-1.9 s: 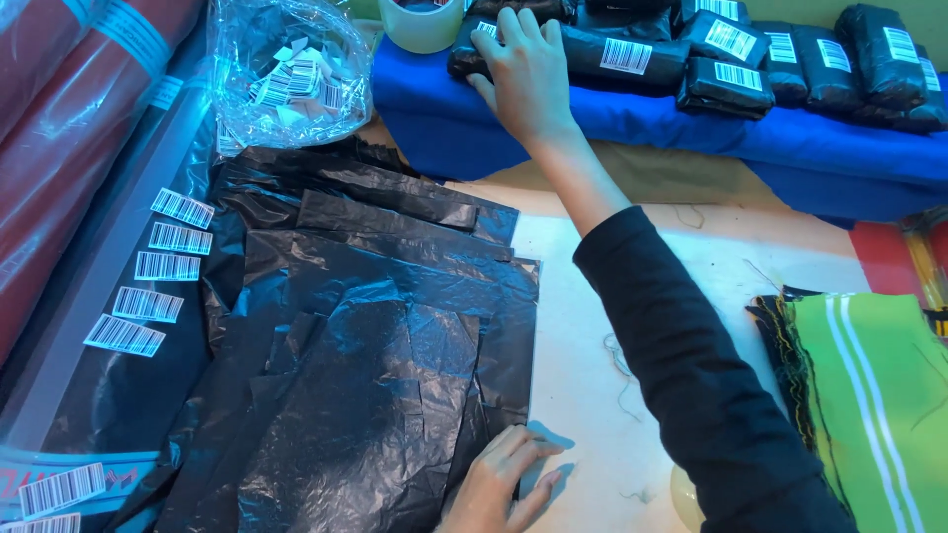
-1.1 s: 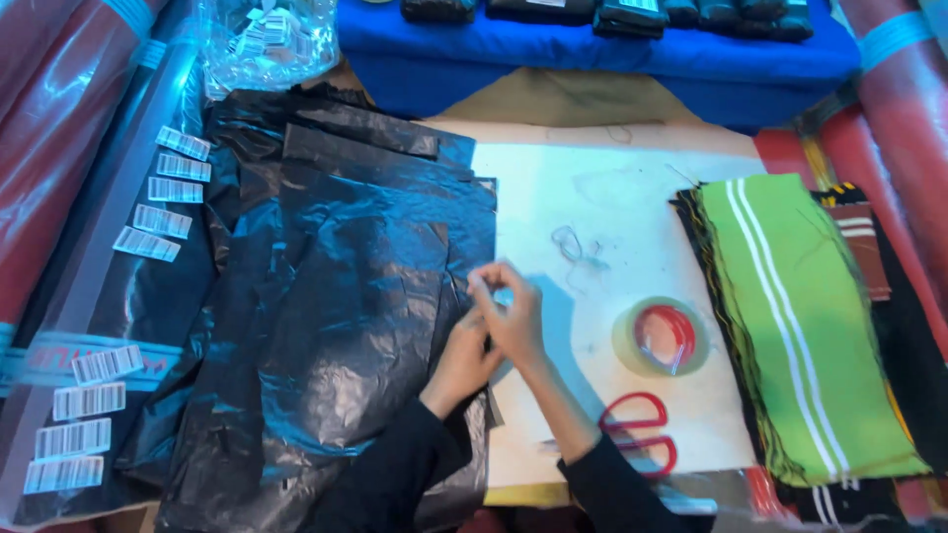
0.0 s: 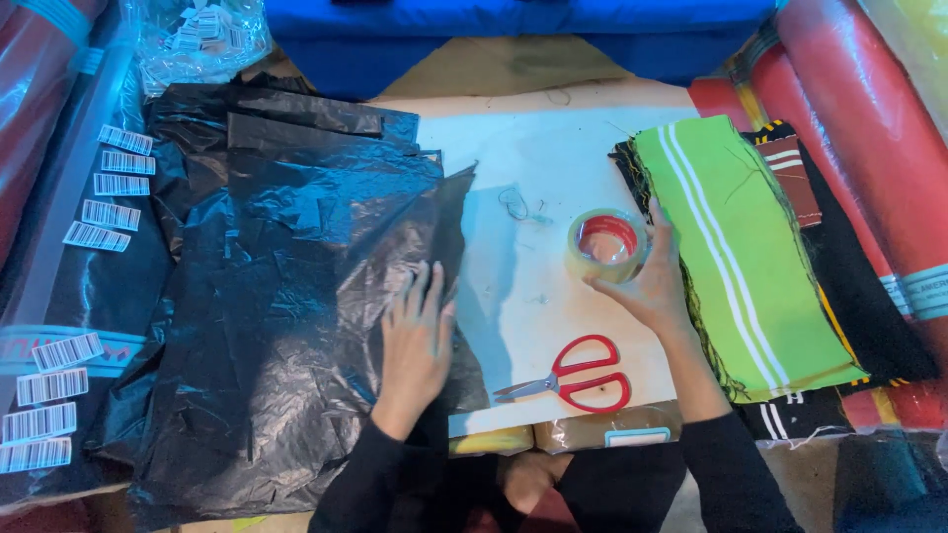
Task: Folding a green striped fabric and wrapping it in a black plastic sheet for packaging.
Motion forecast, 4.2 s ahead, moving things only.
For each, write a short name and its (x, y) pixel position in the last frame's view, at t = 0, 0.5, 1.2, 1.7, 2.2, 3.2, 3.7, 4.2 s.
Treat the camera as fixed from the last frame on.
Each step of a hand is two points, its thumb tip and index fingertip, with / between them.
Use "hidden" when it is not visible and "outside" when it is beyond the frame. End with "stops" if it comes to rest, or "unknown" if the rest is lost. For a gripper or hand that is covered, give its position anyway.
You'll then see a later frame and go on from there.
clear tape roll with red core: (607, 246) (606, 224) (604, 215) (597, 192) (590, 189) stops
small black plastic sheet: (412, 296) (477, 330) (476, 332) (476, 333) (476, 324) (494, 312) (479, 275) (479, 275)
red-handled scissors: (570, 379) (570, 379) (570, 379) (570, 379) (585, 387) (613, 375) stops
green fabric with white stripes: (732, 259) (732, 259) (732, 259) (732, 259) (732, 259) (742, 274) (680, 281) (587, 339)
left hand: (452, 305)/(441, 266) (505, 334)/(480, 293) (506, 342)/(482, 304) (498, 341)/(484, 307) (499, 342)/(479, 300) (525, 344)/(507, 299) (624, 495)/(619, 383) (536, 393)/(554, 374)
right hand: (585, 281)/(652, 201) (586, 257)/(673, 195) (581, 248)/(656, 185) (579, 222)/(661, 159) (588, 434)/(581, 368) (787, 364)/(789, 359) (658, 405)/(659, 371) (633, 423)/(589, 396)

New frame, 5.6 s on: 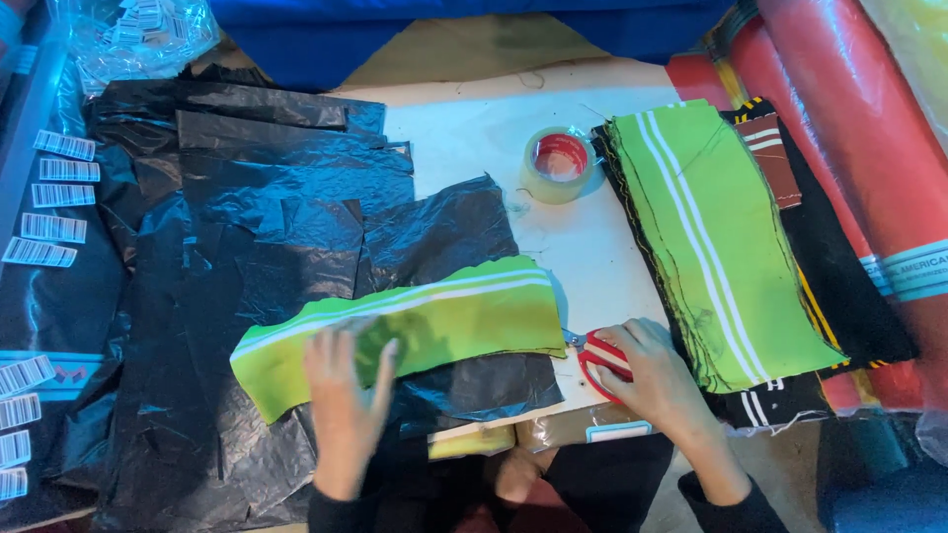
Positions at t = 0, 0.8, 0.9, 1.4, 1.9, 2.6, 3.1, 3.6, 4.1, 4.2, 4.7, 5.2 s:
left hand: (395, 354)/(372, 326) (525, 367)/(522, 345) (524, 365)/(521, 344) (524, 366)/(523, 346) (529, 366)/(527, 349) (524, 365)/(524, 352) (526, 366)/(525, 350) (523, 365)/(522, 347) (522, 367)/(522, 350) (522, 367)/(523, 350) (524, 239)/(515, 190) (572, 179)/(536, 93)
right hand: (599, 373)/(604, 340) (668, 322)/(667, 314) (631, 293)/(629, 285) (527, 233)/(512, 214) (544, 85)/(539, 80) (624, 55)/(629, 50) (556, 175)/(552, 107) (536, 199)/(531, 192) (535, 242)/(534, 214) (528, 232)/(529, 217) (558, 201)/(560, 200) (554, 206)/(555, 201)

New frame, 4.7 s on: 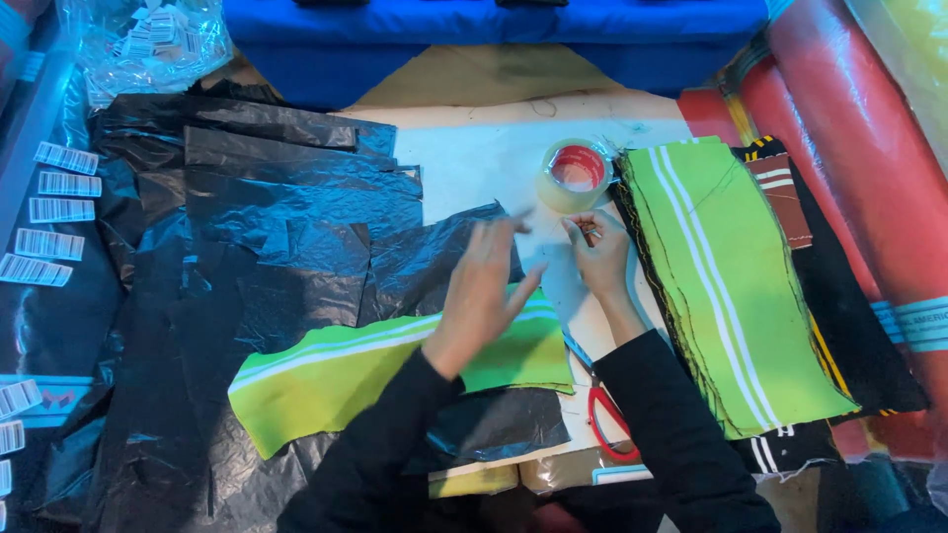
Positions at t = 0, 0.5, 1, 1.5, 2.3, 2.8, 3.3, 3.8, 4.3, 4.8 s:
clear tape roll with red core: (575, 175) (579, 173) (542, 135) (535, 134) (511, 149) (529, 166) (531, 162) (535, 161) stops
left hand: (538, 268)/(531, 219) (584, 204)/(551, 117) (544, 150)/(480, 93) (522, 141)/(467, 99) (519, 162)/(453, 124) (538, 199)/(488, 120) (547, 197)/(498, 117) (544, 198)/(523, 115) (539, 207)/(549, 144) (543, 198)/(548, 141)
right hand: (567, 224)/(569, 223) (564, 230)/(564, 225) (546, 211)/(556, 201) (533, 182)/(531, 176) (564, 194)/(559, 190) (684, 121)/(687, 113) (676, 119)/(673, 68) (582, 140)/(583, 97) (638, 110)/(629, 89) (603, 137)/(590, 102)

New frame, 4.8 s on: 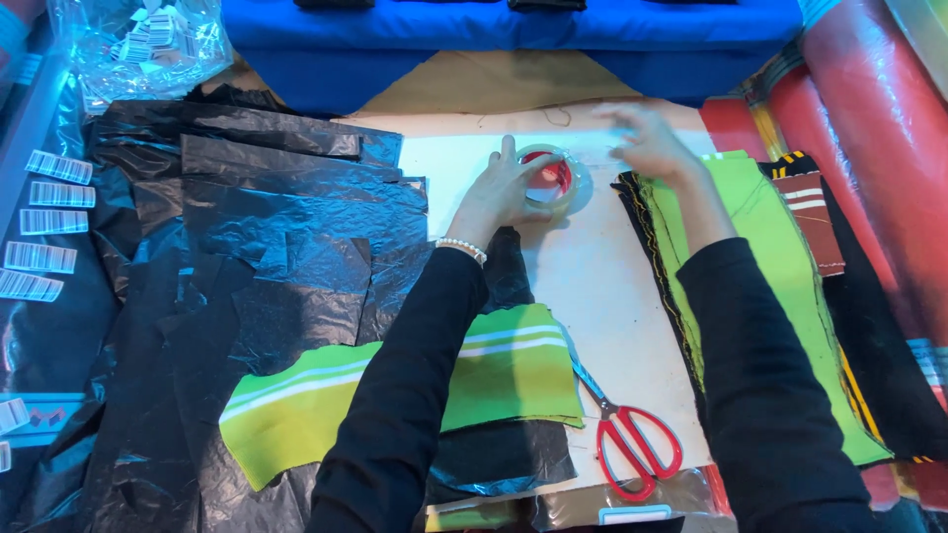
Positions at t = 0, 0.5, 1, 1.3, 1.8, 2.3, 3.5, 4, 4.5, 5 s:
clear tape roll with red core: (544, 182) (543, 181) (544, 183) (540, 175) (526, 166) (531, 174) stops
red-handled scissors: (622, 426) (622, 426) (622, 426) (622, 426) (622, 426) (622, 426) (637, 392) (651, 446) stops
green fabric with white stripes: (403, 386) (403, 386) (403, 386) (403, 386) (403, 386) (403, 386) (410, 376) (424, 359) (465, 384) (462, 376)
left hand: (549, 213)/(556, 153) (547, 224)/(557, 152) (542, 223)/(557, 142) (545, 215)/(546, 128) (537, 183)/(500, 108) (546, 204)/(514, 115) (240, 420)/(194, 415) (296, 429)/(268, 361) (341, 452)/(310, 393) (329, 440)/(310, 407)
right hand: (615, 150)/(602, 113) (637, 115)/(630, 106) (725, 123)/(726, 88) (682, 85)/(685, 73) (594, 148)/(598, 153) (770, 110)/(771, 85) (613, 392)/(613, 368) (586, 333)/(600, 318) (454, 483)/(454, 409) (387, 502)/(367, 460)

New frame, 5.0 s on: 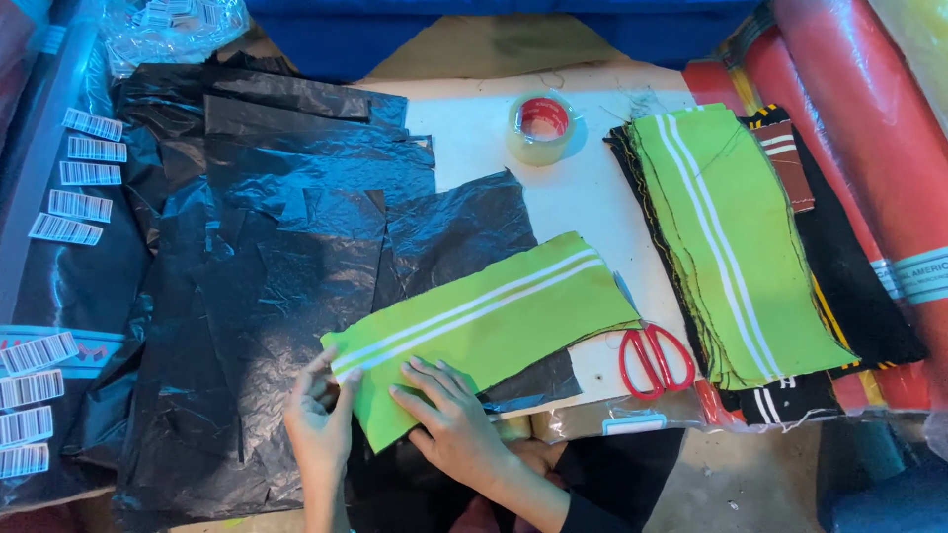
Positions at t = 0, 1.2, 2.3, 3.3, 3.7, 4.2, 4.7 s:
small black plastic sheet: (464, 259) (464, 259) (464, 259) (464, 259) (464, 259) (464, 259) (505, 310)
green fabric with white stripes: (474, 329) (548, 307) (541, 319) (545, 342) (555, 342) (498, 294) (532, 321)
left hand: (356, 379)/(337, 351) (499, 346)/(472, 310) (467, 354)/(458, 321) (534, 355)/(522, 328) (548, 367)/(546, 329) (476, 306)/(440, 265) (479, 332)/(471, 292)
right hand: (412, 430)/(393, 391) (611, 305)/(615, 282) (539, 380)/(530, 353) (575, 351)/(581, 303) (577, 353)/(572, 303) (533, 293)/(531, 287) (563, 304)/(556, 283)

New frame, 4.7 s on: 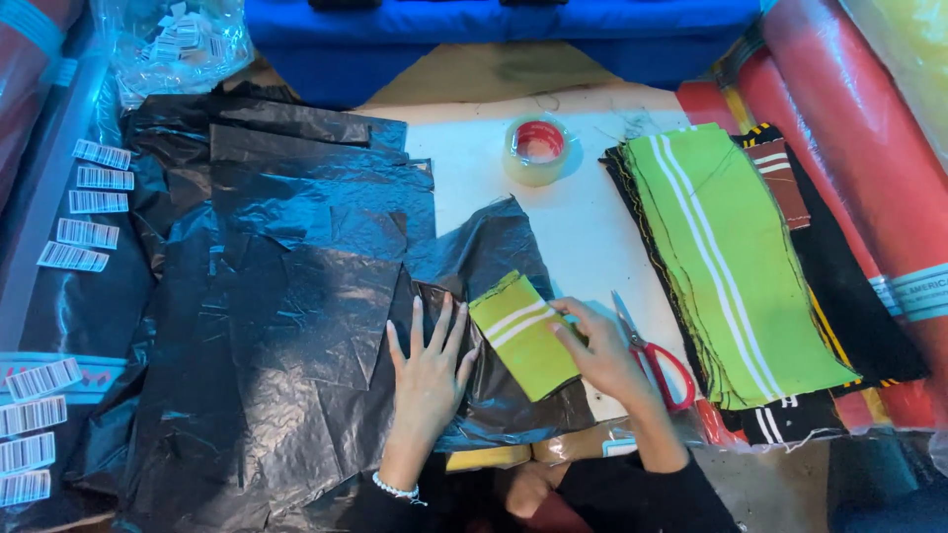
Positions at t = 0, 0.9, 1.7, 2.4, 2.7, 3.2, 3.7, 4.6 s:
green fabric with white stripes: (526, 335) (511, 316) (504, 322) stops
left hand: (474, 347)/(466, 307) (451, 348)/(443, 310) (447, 335)/(434, 334) (516, 346)/(521, 309) (522, 348)/(529, 313) (527, 352)/(533, 316) (527, 353)/(532, 316) (447, 333)/(438, 324)
right hand: (555, 317)/(548, 297) (535, 296)/(533, 289) (535, 318)/(546, 316) (554, 330)/(568, 329) (556, 335)/(573, 313) (550, 321)/(564, 323) (559, 332)/(569, 310) (572, 312)/(561, 298)

